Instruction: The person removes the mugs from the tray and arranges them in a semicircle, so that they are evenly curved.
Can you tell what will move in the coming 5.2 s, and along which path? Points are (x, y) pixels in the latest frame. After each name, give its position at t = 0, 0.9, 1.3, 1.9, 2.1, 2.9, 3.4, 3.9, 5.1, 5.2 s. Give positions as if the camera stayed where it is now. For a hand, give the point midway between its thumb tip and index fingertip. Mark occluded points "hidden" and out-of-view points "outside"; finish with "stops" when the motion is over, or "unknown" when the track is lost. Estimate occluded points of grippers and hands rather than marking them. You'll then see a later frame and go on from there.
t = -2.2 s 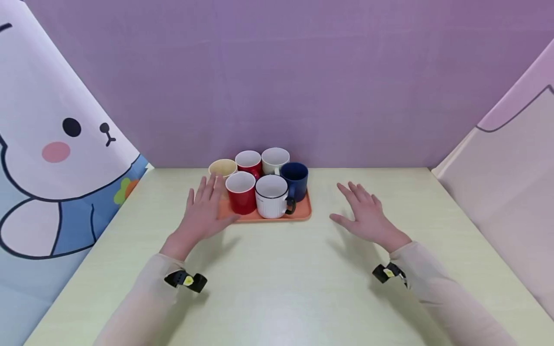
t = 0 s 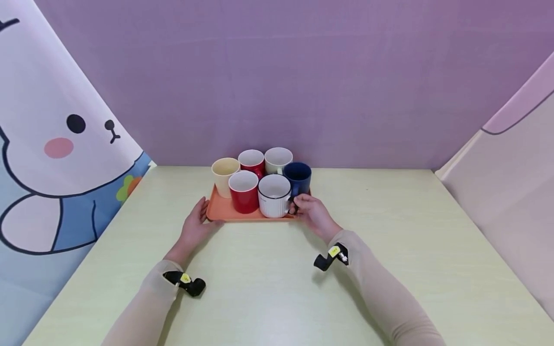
white mug with black rim: (274, 195) (283, 186) (300, 185) (331, 201) (336, 208) (335, 229) stops
right hand: (293, 202) (307, 195) (328, 196) (358, 212) (365, 220) (365, 238) (366, 238) (363, 236) (319, 177) (313, 176)

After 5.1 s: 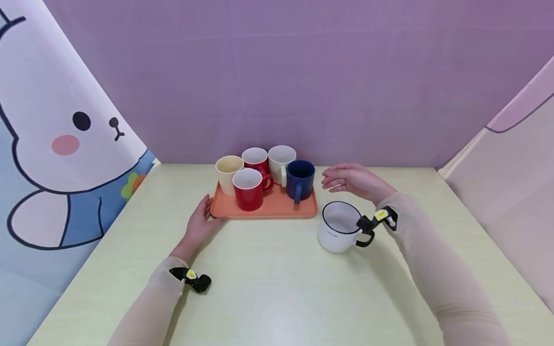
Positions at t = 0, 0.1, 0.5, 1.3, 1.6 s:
right hand: (323, 175) (317, 174) (292, 170) (267, 169) (264, 171)

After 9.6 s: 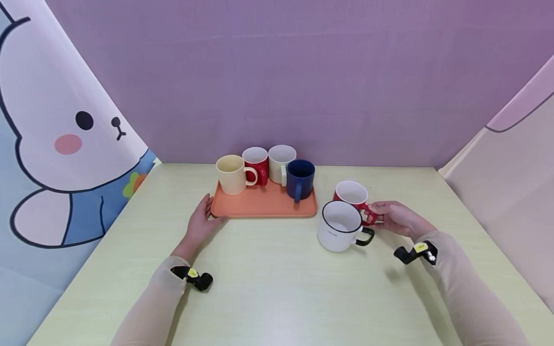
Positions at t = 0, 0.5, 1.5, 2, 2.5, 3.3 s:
right hand: (366, 211) (364, 210) (366, 177) (338, 164) (312, 161) (279, 166)

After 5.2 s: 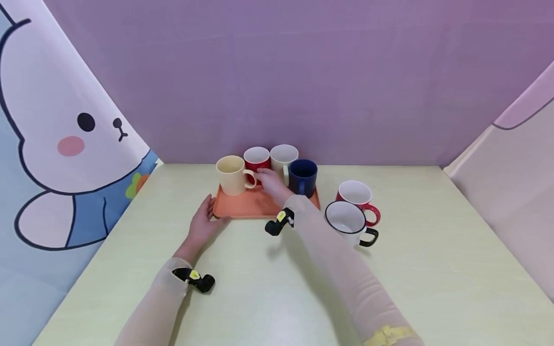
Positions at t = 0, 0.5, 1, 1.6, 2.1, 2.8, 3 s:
pale yellow mug: (231, 176) (230, 178) (232, 181) (232, 183) (233, 185) (235, 170) (240, 163)
right hand: (252, 169) (244, 182) (236, 189) (233, 192) (237, 191) (241, 176) (246, 170)

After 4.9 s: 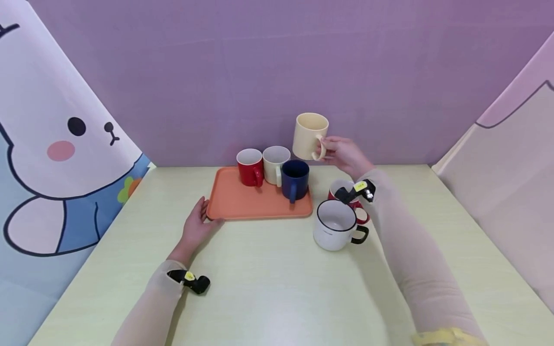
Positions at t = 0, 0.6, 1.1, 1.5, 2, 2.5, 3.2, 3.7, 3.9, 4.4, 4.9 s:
pale yellow mug: (310, 136) (337, 142) (348, 153) (352, 162) (358, 173) (364, 183) (367, 189) stops
right hand: (317, 142) (344, 148) (356, 158) (361, 167) (366, 179) (372, 191) (374, 202) (376, 202) (375, 202) (376, 201) (384, 179)

